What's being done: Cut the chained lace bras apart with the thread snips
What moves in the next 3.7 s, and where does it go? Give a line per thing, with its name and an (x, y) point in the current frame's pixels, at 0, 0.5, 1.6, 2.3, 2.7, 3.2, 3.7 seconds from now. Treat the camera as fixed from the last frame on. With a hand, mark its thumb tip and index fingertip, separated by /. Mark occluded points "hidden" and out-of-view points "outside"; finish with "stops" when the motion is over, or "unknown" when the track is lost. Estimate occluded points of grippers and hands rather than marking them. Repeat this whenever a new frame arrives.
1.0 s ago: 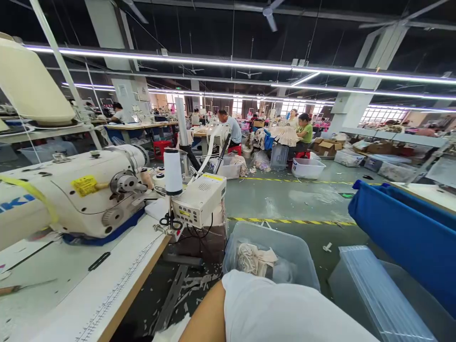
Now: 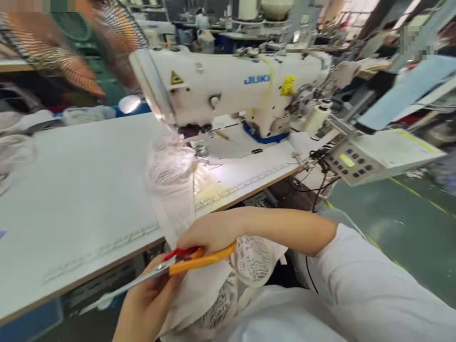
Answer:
orange and red handled scissors: (175, 266) (161, 262) (157, 273) (182, 249) (202, 297) (194, 300) (191, 301)
white lace bra: (221, 280) (215, 288) (217, 290) (207, 303) (178, 323) (177, 334) (176, 335)
left hand: (184, 265)/(181, 256) (175, 273)/(171, 275) (177, 275)/(176, 273) (158, 282)/(157, 300) (135, 293)/(135, 312) (141, 294)/(139, 322) (140, 296)/(137, 324)
right hand: (189, 271)/(191, 264) (184, 259)/(185, 256) (184, 265)/(182, 258) (175, 279)/(184, 256) (195, 334)/(221, 310) (181, 336)/(205, 317) (174, 341)/(202, 318)

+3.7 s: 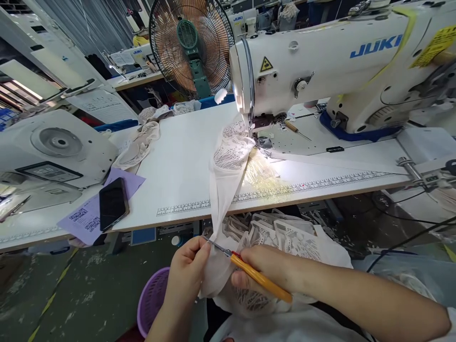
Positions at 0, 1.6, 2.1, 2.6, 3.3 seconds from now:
orange and red handled scissors: (244, 265) (332, 229) (295, 244) (275, 270) (298, 278)
white lace bra: (232, 283) (288, 262) (272, 252) (268, 296) (246, 285)
right hand: (230, 287)/(250, 283) (323, 234)/(326, 235) (293, 250)/(297, 246) (288, 291)/(282, 273) (291, 288)/(297, 280)

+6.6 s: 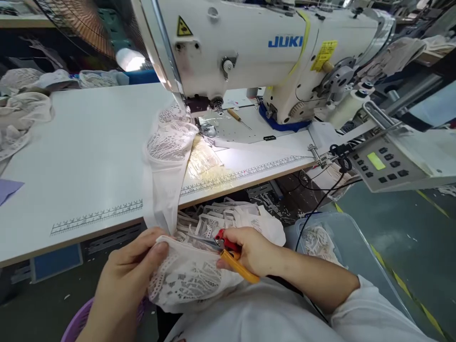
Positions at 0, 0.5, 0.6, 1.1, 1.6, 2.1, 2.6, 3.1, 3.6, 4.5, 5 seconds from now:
orange and red handled scissors: (227, 252) (246, 242) (247, 240) (244, 239) (243, 238) (243, 239) (242, 242) (246, 231) (239, 257) (285, 229) (294, 233)
white lace bra: (189, 276) (197, 284) (199, 281) (196, 280) (193, 281) (195, 281) (198, 277) (194, 278) (181, 280) (197, 261) (187, 285)
left hand: (170, 237)/(174, 245) (204, 236)/(201, 254) (205, 236)/(200, 253) (203, 231)/(194, 249) (202, 230)/(189, 250) (204, 230)/(192, 248) (206, 229)/(195, 246) (199, 228)/(188, 249) (158, 246)/(158, 244) unknown
right hand: (210, 281)/(231, 257) (241, 275)/(247, 246) (241, 269)/(250, 243) (234, 265)/(254, 241) (236, 267)/(252, 242) (236, 266)/(248, 247) (232, 268)/(249, 248) (228, 254)/(246, 237) (243, 262)/(241, 255) (266, 235)/(271, 229) (275, 237)/(280, 233)

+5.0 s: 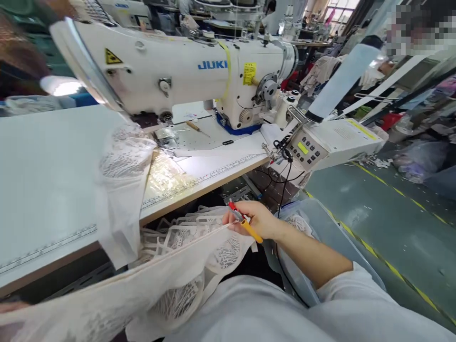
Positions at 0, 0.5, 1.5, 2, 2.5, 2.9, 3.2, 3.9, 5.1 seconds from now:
orange and red handled scissors: (244, 221) (243, 235) (276, 258) (242, 226) (236, 222) (241, 218) (239, 214) (237, 223) (241, 216)
white lace bra: (135, 294) (140, 284) outside (160, 296) (185, 267) (216, 244) (220, 238) (209, 234) (206, 232)
right hand: (226, 228)/(233, 225) (232, 242)/(235, 239) (248, 272)/(255, 260) (228, 239)/(233, 230) (222, 235)/(229, 227) (224, 229)/(232, 221) (222, 226)/(230, 218) (233, 238)/(239, 224) (229, 230)/(244, 220)

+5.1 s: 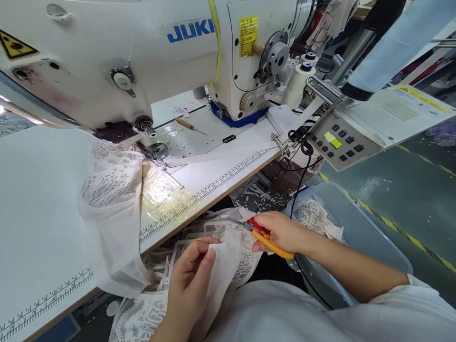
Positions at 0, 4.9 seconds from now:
orange and red handled scissors: (259, 235) (146, 315)
right hand: (247, 256)/(263, 238) outside

